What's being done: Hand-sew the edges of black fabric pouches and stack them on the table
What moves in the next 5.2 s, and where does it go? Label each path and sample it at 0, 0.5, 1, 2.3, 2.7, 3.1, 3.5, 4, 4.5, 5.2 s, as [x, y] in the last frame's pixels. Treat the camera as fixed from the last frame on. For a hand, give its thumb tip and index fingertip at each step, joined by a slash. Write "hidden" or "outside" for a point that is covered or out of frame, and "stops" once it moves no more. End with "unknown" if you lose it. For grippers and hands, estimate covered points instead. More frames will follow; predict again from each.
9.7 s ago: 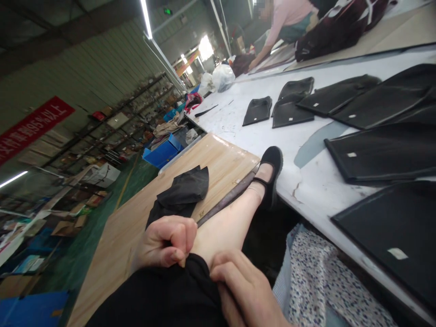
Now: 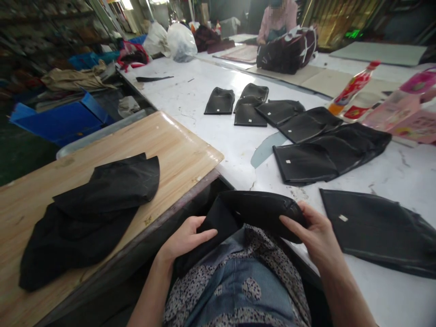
black fabric pouch piece: [245, 213] [240, 244] [232, 236] [236, 239] [236, 241] [238, 241] [243, 242] [249, 256] stops
left hand: [220, 232]/[221, 234] [207, 218]/[204, 210] [206, 218]/[206, 224] [208, 218]/[208, 227] [209, 217]/[205, 231] [209, 219]/[209, 226] [219, 226]/[220, 225] [236, 231]/[234, 239] [234, 232]/[232, 240] [235, 234]/[232, 243]
right hand: [279, 216]/[284, 218] [259, 223]/[255, 216] unknown

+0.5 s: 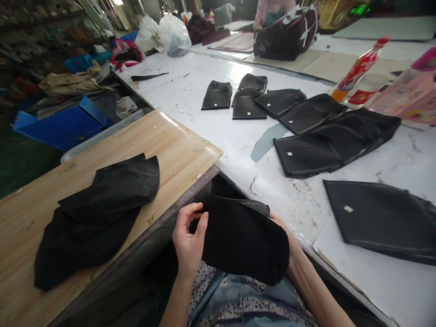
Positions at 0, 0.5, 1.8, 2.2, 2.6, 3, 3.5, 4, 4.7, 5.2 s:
black fabric pouch piece: [242, 240] [234, 232] [237, 235] [238, 237] [240, 236] [244, 238] [251, 252] [250, 250] [249, 251] [249, 254]
left hand: [207, 215]/[204, 208] [207, 215]/[208, 221] [209, 215]/[209, 225] [210, 214]/[207, 228] [210, 216]/[211, 223] [220, 223]/[221, 222] [237, 227]/[235, 235] [235, 228]/[234, 236] [237, 230]/[234, 239] [244, 226]/[242, 237]

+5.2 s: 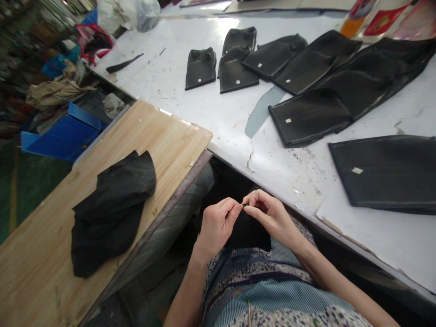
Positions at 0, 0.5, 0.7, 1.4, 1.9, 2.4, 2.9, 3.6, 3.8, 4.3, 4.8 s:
black fabric pouch piece: [247, 231] [244, 231] [244, 232] [246, 232] [248, 233] [248, 231] [249, 231] [243, 234] [233, 225] [227, 225] [221, 225]
left hand: [240, 205]/[240, 216] [243, 206]/[239, 215] [244, 209]/[240, 215] [245, 214]/[243, 220] [248, 214]/[244, 221] [246, 212]/[243, 220] [249, 219]/[246, 221] [242, 219]/[235, 225] [222, 213]/[217, 223] [212, 213]/[208, 223] [206, 212]/[202, 218]
right hand: [246, 205]/[254, 210] [243, 216]/[247, 218] [243, 216]/[247, 219] [246, 214]/[249, 207] [252, 216]/[253, 209] [252, 216]/[249, 207] [251, 214]/[257, 218] [244, 218]/[251, 220] [248, 216]/[252, 217] [248, 208]/[252, 216] [236, 208]/[241, 213]

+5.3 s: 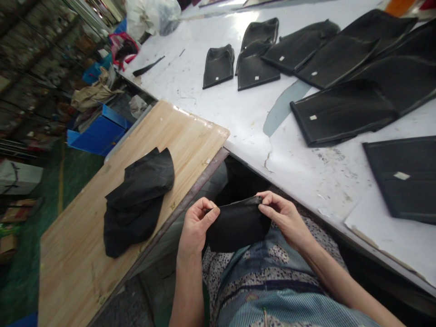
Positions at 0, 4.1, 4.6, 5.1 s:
black fabric pouch piece: [237, 225] hidden hidden [275, 229]

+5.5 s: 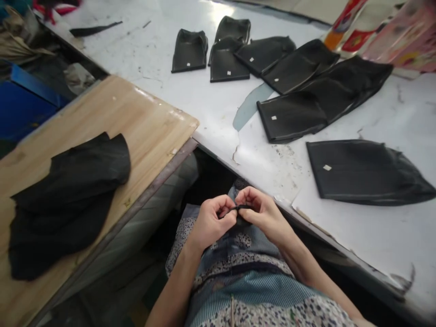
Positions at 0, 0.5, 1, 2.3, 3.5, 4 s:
black fabric pouch piece: [238, 214] [240, 212] [234, 212] [215, 217] [211, 222] hidden
left hand: [236, 210]/[232, 216] [235, 206]/[232, 212] [237, 216]/[231, 216] [208, 202]/[202, 217] [181, 201]/[175, 194] unknown
right hand: [239, 212]/[238, 204] [239, 219]/[240, 212] [240, 208]/[244, 211] [225, 204]/[233, 212] [240, 183]/[234, 191] [275, 175]/[275, 180]

